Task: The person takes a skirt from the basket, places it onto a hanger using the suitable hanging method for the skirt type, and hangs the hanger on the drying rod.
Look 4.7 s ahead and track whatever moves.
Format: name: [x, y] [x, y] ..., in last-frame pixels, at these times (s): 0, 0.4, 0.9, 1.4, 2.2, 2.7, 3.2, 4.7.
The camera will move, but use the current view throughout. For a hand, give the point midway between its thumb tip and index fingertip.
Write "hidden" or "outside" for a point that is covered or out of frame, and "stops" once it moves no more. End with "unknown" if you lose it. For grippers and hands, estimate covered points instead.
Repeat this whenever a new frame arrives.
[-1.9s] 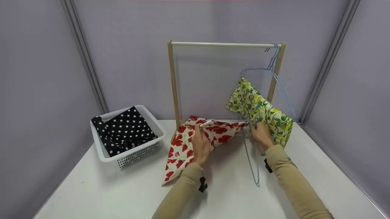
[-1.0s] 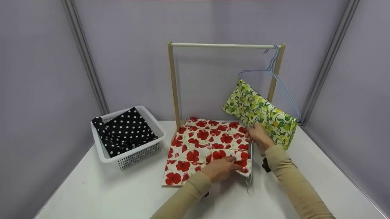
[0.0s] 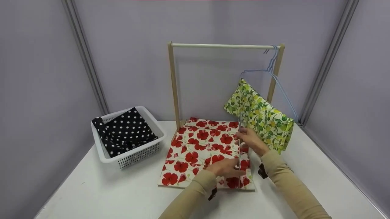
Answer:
red floral skirt: [206, 152] [206, 152] [205, 152] [203, 152] [211, 156] [211, 153] [215, 142] [223, 130]
light blue wire hanger: [239, 151] [234, 146] [229, 146] [221, 147] [207, 147] [207, 143] [211, 136] [234, 117]
left hand: [242, 170] [236, 150] [228, 135] [221, 131] [210, 130] [209, 124] [210, 115] [223, 146]
right hand: [235, 132] [238, 147] [238, 159] [240, 162] [240, 157] [230, 159] [213, 154] [230, 137]

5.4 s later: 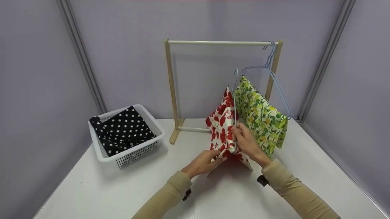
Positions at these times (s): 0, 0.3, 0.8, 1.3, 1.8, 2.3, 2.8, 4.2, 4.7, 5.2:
red floral skirt: [224, 129] [226, 128] [228, 126] [232, 123] [236, 116] [239, 106] [242, 102] [244, 110] [246, 111] [248, 111]
light blue wire hanger: [235, 111] [237, 109] [239, 108] [244, 101] [249, 92] [254, 81] [259, 73] [259, 76] [263, 76] [264, 72]
left hand: [223, 160] [221, 161] [222, 157] [228, 158] [235, 152] [237, 146] [237, 141] stops
right hand: [232, 130] [234, 129] [236, 127] [241, 123] [245, 114] [251, 103] [255, 95] [255, 94] [261, 87] [265, 88]

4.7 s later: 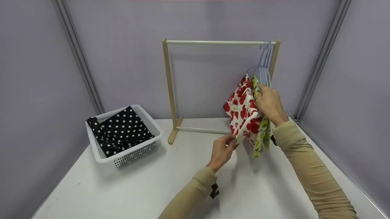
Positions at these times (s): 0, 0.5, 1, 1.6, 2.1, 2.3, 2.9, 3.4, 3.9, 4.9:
left hand: [236, 140] [238, 140] [236, 141] [233, 143] [230, 143] [228, 143] [220, 145] [210, 143] [195, 139] [165, 134]
right hand: [258, 87] [262, 88] [260, 87] [262, 90] [264, 91] [266, 91] [269, 93] [279, 96] [277, 112] [267, 139]

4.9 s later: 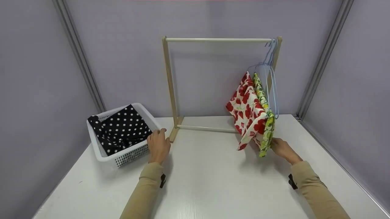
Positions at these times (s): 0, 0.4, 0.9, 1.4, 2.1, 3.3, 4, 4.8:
left hand: [166, 134] [165, 133] [159, 133] [154, 133] [133, 137] [128, 142] [132, 140] [130, 135]

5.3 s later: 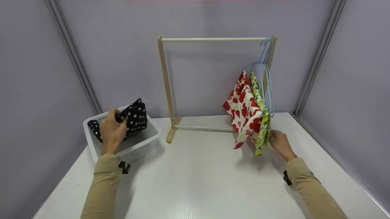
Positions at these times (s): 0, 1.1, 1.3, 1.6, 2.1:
black polka dot skirt: [127, 122] [143, 123] [149, 123] [153, 124] hidden
left hand: [123, 116] [169, 99] [178, 107] [189, 120] unknown
right hand: [265, 132] [249, 112] [231, 119] [213, 128] unknown

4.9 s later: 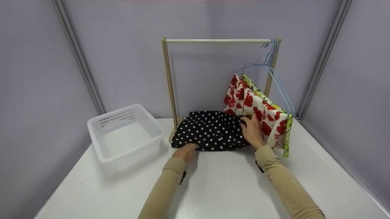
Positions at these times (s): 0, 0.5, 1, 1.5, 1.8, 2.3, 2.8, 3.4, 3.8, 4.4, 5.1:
black polka dot skirt: [211, 131] [213, 135] [214, 137] [211, 135] [208, 137] [208, 137] [208, 137] [208, 137] [208, 135] [208, 141] [212, 146]
right hand: [239, 121] [239, 132] [239, 138] [245, 137] [243, 145] [241, 145] [240, 137] [241, 149] [243, 137] [245, 154] [246, 153]

